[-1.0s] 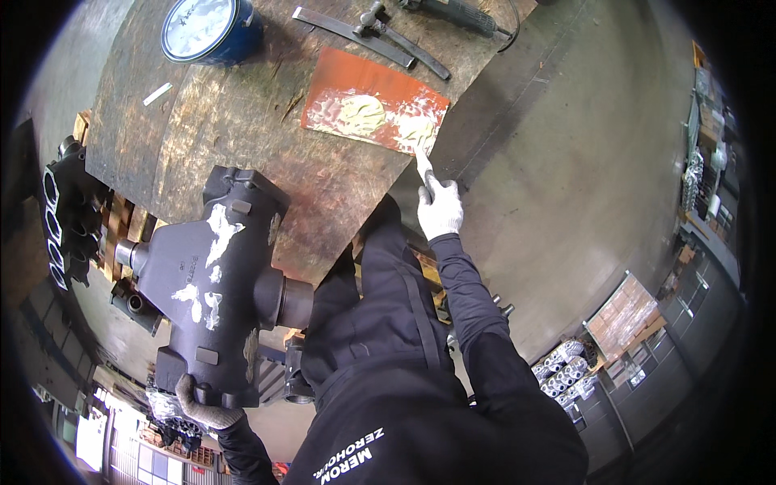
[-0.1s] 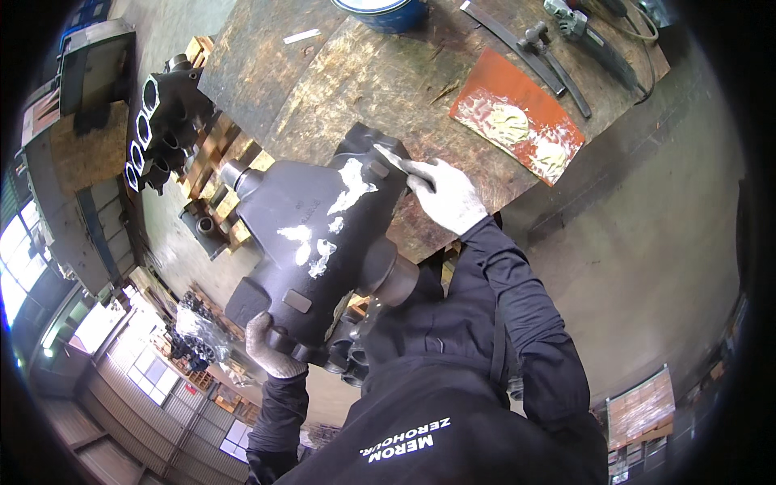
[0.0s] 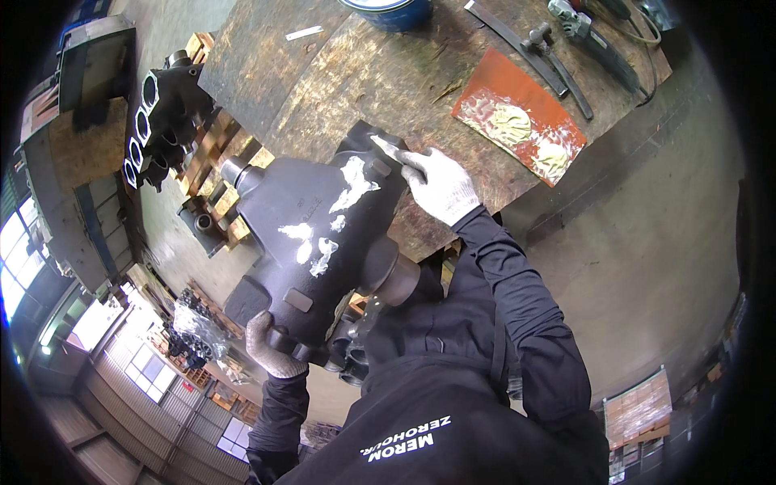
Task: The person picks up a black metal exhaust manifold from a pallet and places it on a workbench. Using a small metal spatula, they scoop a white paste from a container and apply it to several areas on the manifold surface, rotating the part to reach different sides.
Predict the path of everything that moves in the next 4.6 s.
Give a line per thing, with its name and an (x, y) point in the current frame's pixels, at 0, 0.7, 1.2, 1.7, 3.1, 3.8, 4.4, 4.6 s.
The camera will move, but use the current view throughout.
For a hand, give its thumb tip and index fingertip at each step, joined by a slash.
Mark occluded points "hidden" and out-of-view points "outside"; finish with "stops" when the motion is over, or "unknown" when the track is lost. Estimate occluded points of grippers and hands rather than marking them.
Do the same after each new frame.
black metal exhaust manifold: (318, 240) (320, 238) (320, 239) (321, 238) (322, 236) (310, 245) (330, 250) (326, 260)
small metal spatula: (399, 156) (396, 150) (396, 153) (393, 149) (413, 161) (431, 183) (412, 110) (384, 105)
left hand: (260, 317)/(263, 319) (264, 320)/(267, 315) (274, 323)/(271, 315) (271, 321)/(272, 315) (272, 316)/(278, 308) (286, 304)/(285, 288) (353, 334)/(344, 315) (351, 340)/(343, 322)
right hand: (409, 171)/(403, 157) (406, 163)/(402, 153) (411, 168)/(408, 161) (401, 162)/(397, 151) (424, 168)/(416, 156) (440, 204)/(438, 182) (391, 118)/(394, 108) (360, 109)/(361, 99)

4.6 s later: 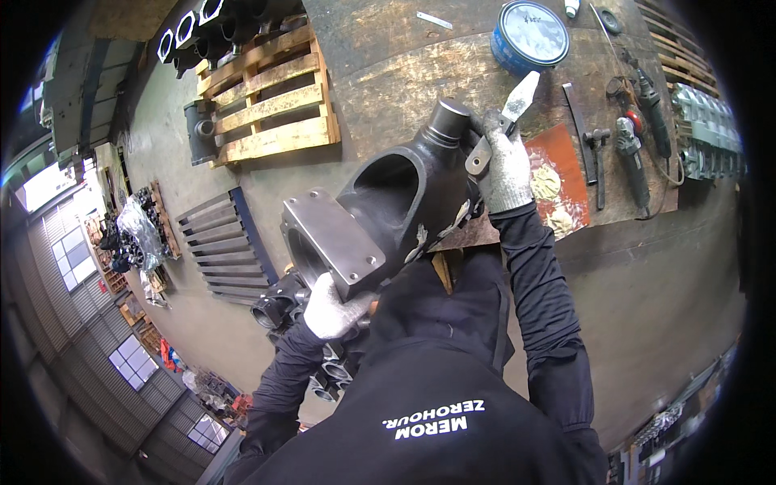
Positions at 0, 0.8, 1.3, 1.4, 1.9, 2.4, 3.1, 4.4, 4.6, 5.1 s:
black metal exhaust manifold: (390, 212) (403, 225) (396, 255) (392, 262) (382, 261) (387, 252) (418, 197) (469, 181) (458, 185) (441, 183)
small metal spatula: (502, 124) (548, 127) (535, 294) (523, 304) (521, 306) (535, 208) (593, 217) (593, 217) (593, 217) (582, 198)
left hand: (369, 295)/(363, 276) (369, 270)/(368, 233) (352, 301)/(345, 275) (347, 299)/(337, 276) (343, 294)/(337, 274) (335, 275)/(337, 265) (407, 227)/(406, 204) (548, 141)/(545, 176) (511, 143)/(509, 157) (363, 313)/(353, 288)
right hand: (488, 116)/(483, 108) (494, 161)/(509, 142) (479, 321)/(501, 286) (468, 332)/(498, 303) (460, 335)/(493, 301) (469, 254)/(487, 215) (565, 224)/(566, 225) (594, 261)/(599, 251) (585, 240)/(602, 233) (593, 200)/(592, 197)

